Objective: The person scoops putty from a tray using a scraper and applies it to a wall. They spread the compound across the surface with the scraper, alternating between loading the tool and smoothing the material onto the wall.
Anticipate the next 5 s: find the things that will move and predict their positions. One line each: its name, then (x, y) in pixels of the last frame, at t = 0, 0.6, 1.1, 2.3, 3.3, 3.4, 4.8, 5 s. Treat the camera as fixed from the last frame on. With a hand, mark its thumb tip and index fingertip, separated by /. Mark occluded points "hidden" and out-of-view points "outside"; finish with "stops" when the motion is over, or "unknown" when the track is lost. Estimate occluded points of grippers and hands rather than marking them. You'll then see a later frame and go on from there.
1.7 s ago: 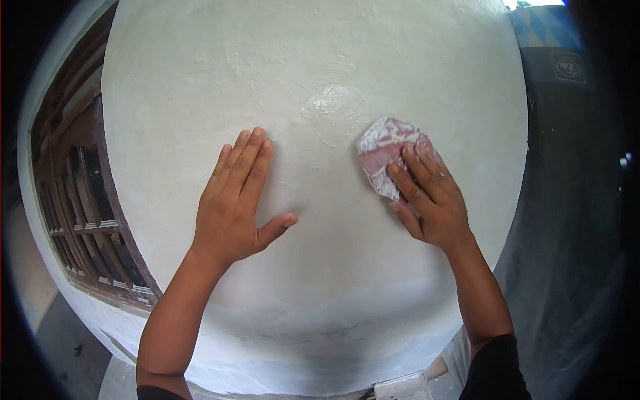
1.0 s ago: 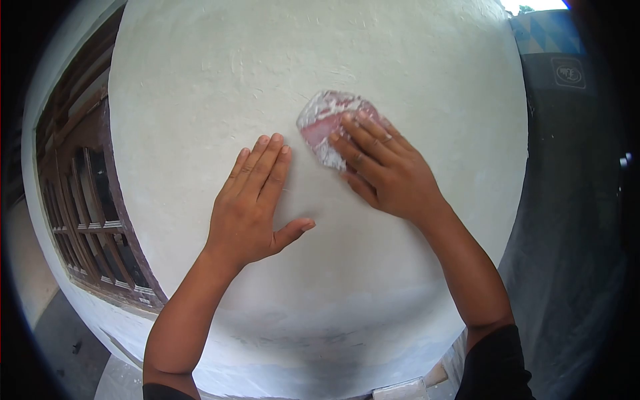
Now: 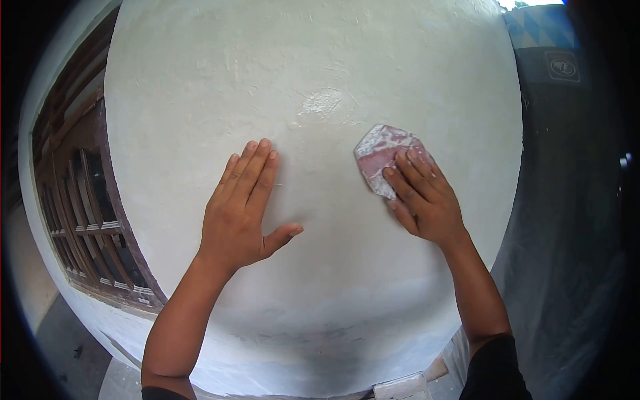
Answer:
red plastic putty scraper: (393, 161) (361, 146) (347, 161) (364, 172) (367, 131) (333, 128) (391, 164) (420, 126)
right hand: (389, 197)/(382, 167) (367, 190)/(362, 156) (355, 202)/(343, 175) (371, 210)/(357, 184) (369, 176)/(362, 144) (352, 170)/(341, 137) (390, 200)/(389, 173) (434, 144)/(440, 124)

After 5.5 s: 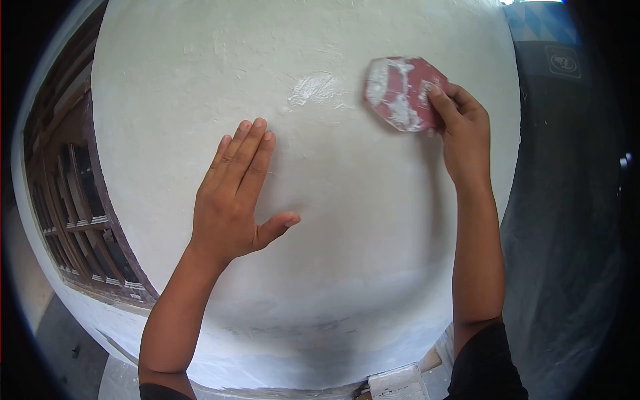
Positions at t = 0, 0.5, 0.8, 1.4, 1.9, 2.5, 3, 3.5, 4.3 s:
red plastic putty scraper: (407, 94) (388, 100) (367, 99) (398, 99) (398, 98) (332, 115) (343, 120) (376, 127) (382, 135)
right hand: (429, 86)/(422, 90) (409, 91)/(408, 92) (398, 89)/(397, 90) (410, 89)/(412, 91) (424, 91)/(418, 92) (356, 108)/(361, 107) (369, 111)/(371, 110) (398, 119)/(397, 118) (404, 127)/(401, 127)

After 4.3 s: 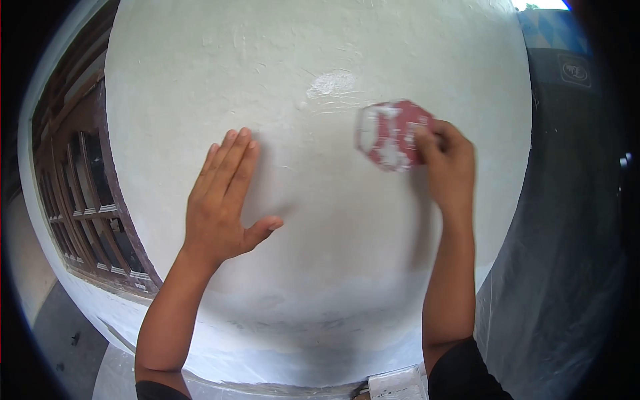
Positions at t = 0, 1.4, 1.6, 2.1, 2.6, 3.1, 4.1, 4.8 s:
red plastic putty scraper: (397, 135) (396, 98) (348, 106) (401, 120) (428, 128) (424, 129) (350, 112) (384, 80)
left hand: (288, 215)/(255, 142) (296, 202)/(262, 128) (303, 198)/(269, 125) unknown
right hand: (418, 128)/(415, 128) (422, 92)/(416, 95) (381, 96)/(384, 97) (424, 113)/(422, 115) (450, 125)/(444, 126) (448, 127)/(441, 130) (380, 107)/(379, 107) (422, 75)/(417, 78)

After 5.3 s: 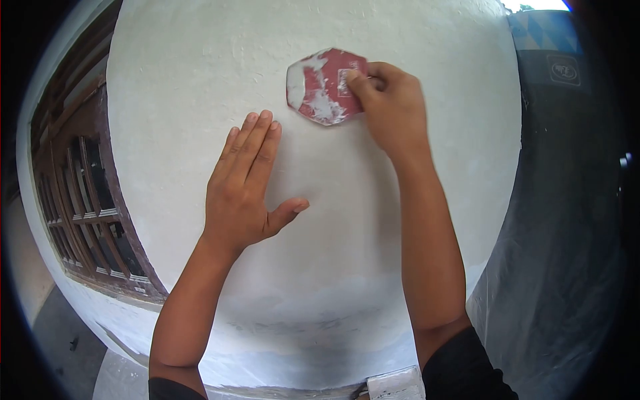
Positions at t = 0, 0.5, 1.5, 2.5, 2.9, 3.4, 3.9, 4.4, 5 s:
red plastic putty scraper: (329, 87) (369, 105) (425, 131) (446, 97) (375, 139) (392, 105) (437, 121) (423, 261) outside
right hand: (366, 74)/(372, 78) (392, 95)/(398, 96) (439, 126)/(433, 126) (457, 118)/(458, 105) (371, 175)/(364, 147) (425, 105)/(424, 101) (448, 117)/(446, 111) (438, 276)/(436, 267) outside

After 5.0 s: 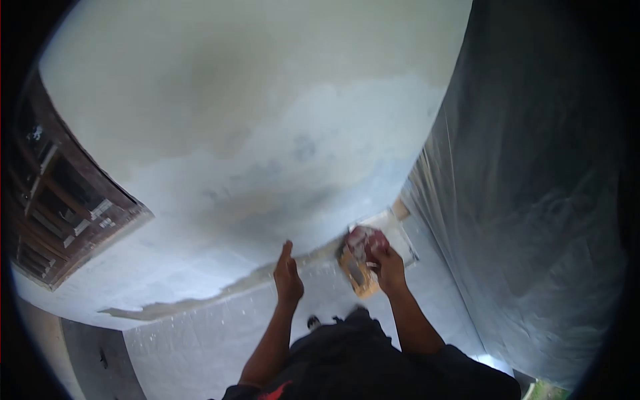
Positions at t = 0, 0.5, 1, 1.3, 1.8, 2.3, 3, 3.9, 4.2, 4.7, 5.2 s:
red plastic putty scraper: (366, 245) (411, 253) (387, 260) (381, 260) (378, 259) (376, 259) (385, 260) (410, 240) (390, 186) outside outside
left hand: (291, 258)/(290, 243) (343, 269)/(345, 270) (354, 267)/(358, 274) (354, 259)/(361, 267) (353, 261)/(363, 268) (353, 261)/(362, 268) (349, 263)/(357, 270) (343, 259)/(354, 259) (286, 228)/(290, 201) unknown
right hand: (374, 248)/(372, 244) (414, 254)/(413, 255) (392, 259)/(393, 261) (386, 257)/(387, 260) (382, 257)/(382, 259) (380, 257)/(380, 257) (390, 260)/(387, 259) (426, 230)/(415, 230) (412, 182)/(394, 176) outside outside

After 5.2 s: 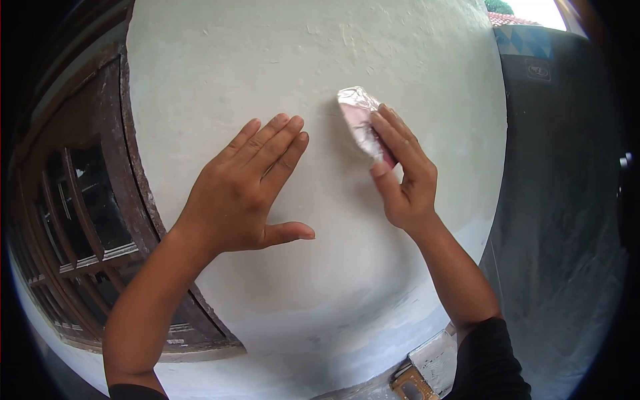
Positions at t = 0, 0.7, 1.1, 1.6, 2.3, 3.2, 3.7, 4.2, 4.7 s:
red plastic putty scraper: (366, 126) (389, 146) (392, 147) (386, 129) (387, 144) (371, 125) (370, 126) (387, 155) (394, 149)
left hand: (315, 238)/(300, 136) (333, 227)/(311, 132) (343, 234)/(323, 142) (349, 232)/(328, 141) (345, 232)/(318, 149) (352, 233)/(323, 149) unknown
right hand: (371, 160)/(375, 117) (384, 177)/(381, 144) (390, 179)/(385, 149) (388, 168)/(385, 138) (386, 175)/(382, 149) (383, 167)/(374, 136) (377, 165)/(373, 133) (388, 183)/(384, 154) (392, 187)/(393, 152)

